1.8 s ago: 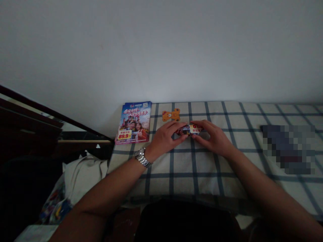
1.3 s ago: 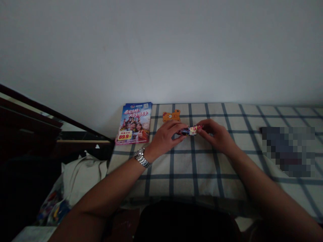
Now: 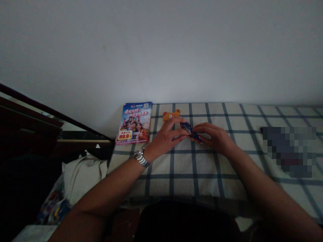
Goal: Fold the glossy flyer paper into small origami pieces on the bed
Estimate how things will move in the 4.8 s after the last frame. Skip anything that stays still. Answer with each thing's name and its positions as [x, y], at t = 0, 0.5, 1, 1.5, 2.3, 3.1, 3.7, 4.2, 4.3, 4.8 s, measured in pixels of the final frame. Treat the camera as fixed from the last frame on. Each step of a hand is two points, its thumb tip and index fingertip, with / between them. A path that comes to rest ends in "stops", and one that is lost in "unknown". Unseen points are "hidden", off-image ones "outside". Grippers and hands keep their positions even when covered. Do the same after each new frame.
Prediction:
small folded flyer origami: [191, 132] [192, 129] [186, 129] [188, 130] [189, 130] [202, 117] [229, 108] [231, 110] stops
left hand: [185, 137]/[188, 135] [192, 144]/[191, 136] [181, 128]/[182, 125] [181, 128]/[182, 123] [185, 135]/[186, 125] [184, 133]/[185, 119] [183, 135]/[186, 126] [183, 136]/[185, 127] stops
right hand: [198, 137]/[192, 132] [195, 138]/[193, 138] [197, 135]/[195, 125] [197, 136]/[193, 126] [197, 135]/[194, 127] [210, 123]/[209, 120] [233, 114]/[236, 115] [232, 115]/[237, 112] [232, 115]/[237, 111] [215, 119]/[215, 115]

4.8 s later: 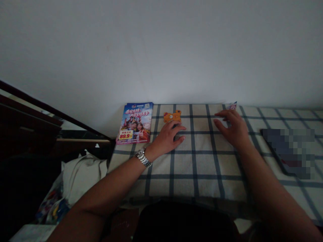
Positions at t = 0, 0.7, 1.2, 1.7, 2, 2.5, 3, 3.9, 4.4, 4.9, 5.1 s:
glossy flyer sheet: [136, 123] [136, 123] [136, 123] [136, 123] [141, 122] [159, 123] [172, 127] [177, 129] [185, 131] stops
left hand: [184, 137]/[186, 130] [183, 138]/[186, 132] [170, 127]/[170, 118] [163, 127]/[161, 119] [166, 128]/[166, 118] [180, 137]/[182, 126] [187, 141]/[194, 133] [180, 137]/[181, 126] [188, 144]/[189, 129] [185, 154]/[188, 140] [185, 150]/[186, 141]
right hand: [215, 121]/[215, 116] [197, 136]/[193, 129] [198, 135]/[194, 128] [198, 135]/[194, 129] [198, 135]/[194, 129] [197, 135]/[194, 129] [196, 135]/[189, 128] [198, 134]/[192, 126] [196, 142]/[190, 130] stops

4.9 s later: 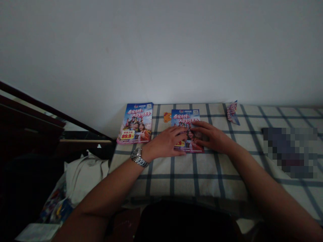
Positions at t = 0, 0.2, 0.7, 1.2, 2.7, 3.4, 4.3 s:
left hand: [185, 154]/[188, 140] [186, 149]/[187, 141] [185, 137]/[184, 138] [182, 137]/[183, 133] [182, 133]/[185, 129] [182, 133]/[182, 123] [181, 133]/[181, 122]
right hand: [196, 141]/[191, 131] [196, 141]/[191, 130] [197, 140]/[193, 134] [198, 136]/[196, 134] [196, 133]/[192, 126] [196, 132]/[192, 125] [195, 132]/[192, 123]

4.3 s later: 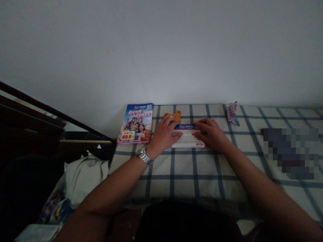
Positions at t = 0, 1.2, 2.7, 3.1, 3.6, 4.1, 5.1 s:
left hand: [181, 134]/[181, 123] [181, 132]/[181, 129] [181, 133]/[181, 129] [180, 134]/[179, 126] [180, 133]/[178, 125] [179, 133]/[177, 126] [179, 133]/[177, 129]
right hand: [195, 133]/[192, 123] [195, 133]/[193, 128] [196, 132]/[193, 129] [196, 132]/[193, 129] [196, 132]/[194, 129] stops

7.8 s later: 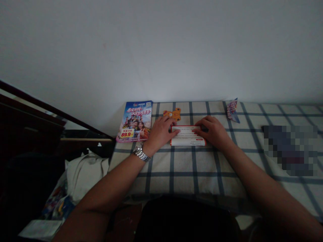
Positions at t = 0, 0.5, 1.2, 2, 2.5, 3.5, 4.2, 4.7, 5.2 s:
left hand: [178, 131]/[176, 125] [178, 131]/[176, 126] [181, 131]/[179, 132] [187, 138]/[186, 134] [186, 137]/[186, 134] [186, 138]/[188, 133] [186, 140]/[187, 133] stops
right hand: [195, 130]/[196, 127] [195, 130]/[196, 127] [195, 130]/[196, 129] [195, 129]/[196, 130] [197, 130]/[192, 130] [191, 139]/[188, 133] [190, 142]/[189, 133] stops

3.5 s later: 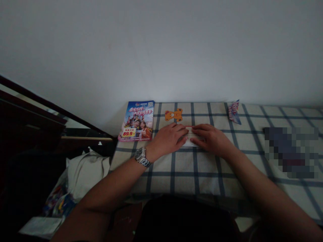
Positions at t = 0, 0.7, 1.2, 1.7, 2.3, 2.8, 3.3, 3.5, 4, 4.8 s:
left hand: [187, 138]/[189, 133] [187, 141]/[188, 134] [187, 141]/[188, 134] [187, 141]/[188, 134] [187, 146]/[188, 133] stops
right hand: [192, 140]/[190, 134] [191, 143]/[190, 134] [191, 145]/[190, 133] [190, 145]/[189, 133] stops

